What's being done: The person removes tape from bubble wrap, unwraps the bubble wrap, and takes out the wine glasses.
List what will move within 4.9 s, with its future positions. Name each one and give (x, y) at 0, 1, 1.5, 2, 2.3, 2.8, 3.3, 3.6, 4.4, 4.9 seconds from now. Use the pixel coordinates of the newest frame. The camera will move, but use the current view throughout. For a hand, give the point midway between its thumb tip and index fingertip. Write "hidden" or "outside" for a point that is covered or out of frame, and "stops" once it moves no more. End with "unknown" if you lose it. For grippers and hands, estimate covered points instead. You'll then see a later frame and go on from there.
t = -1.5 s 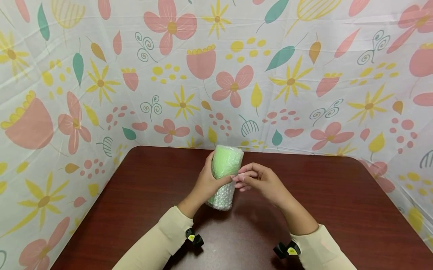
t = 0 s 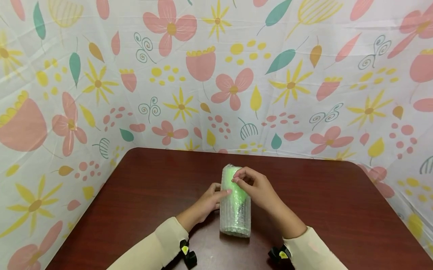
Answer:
green plastic wine glass: (236, 199) (228, 201) (224, 200) (221, 200) (220, 200) (222, 200) (218, 200) (220, 196) (221, 190) (222, 190)
bubble wrap sheet: (235, 202) (226, 205) (222, 204) (216, 204) (215, 204) (217, 204) (215, 204) (217, 199) (217, 194) (219, 194)
piece of clear tape: (233, 179) (213, 185) (206, 185) (203, 184) (202, 186) hidden hidden hidden hidden hidden
left hand: (235, 188) (217, 181) (213, 180) (210, 183) (211, 184) (212, 187) (212, 195) (213, 193) (217, 186) (218, 186)
right hand: (241, 180) (219, 186) (217, 183) (214, 185) (213, 186) (219, 189) (213, 193) (213, 189) (213, 181) (215, 180)

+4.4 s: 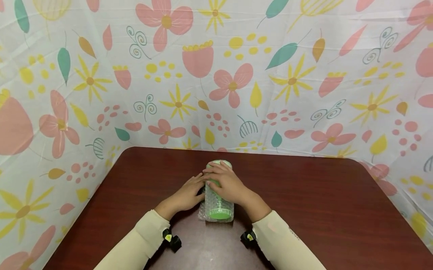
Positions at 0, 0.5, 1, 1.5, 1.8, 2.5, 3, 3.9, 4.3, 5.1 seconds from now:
green plastic wine glass: (220, 191) (221, 191) (223, 191) (224, 191) (225, 191) (226, 192) (227, 192) stops
right hand: (212, 181) (214, 180) (217, 180) (220, 179) (221, 179) (221, 180) (224, 181) (225, 181) stops

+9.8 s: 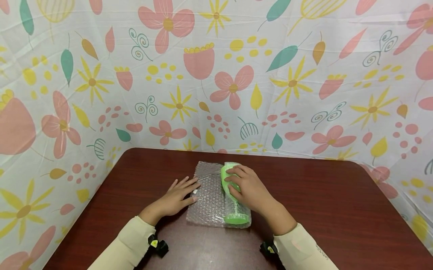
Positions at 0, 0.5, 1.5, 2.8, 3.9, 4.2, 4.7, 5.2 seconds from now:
bubble wrap sheet: (218, 196) (216, 196) hidden (208, 197) (204, 196) (203, 196) hidden hidden

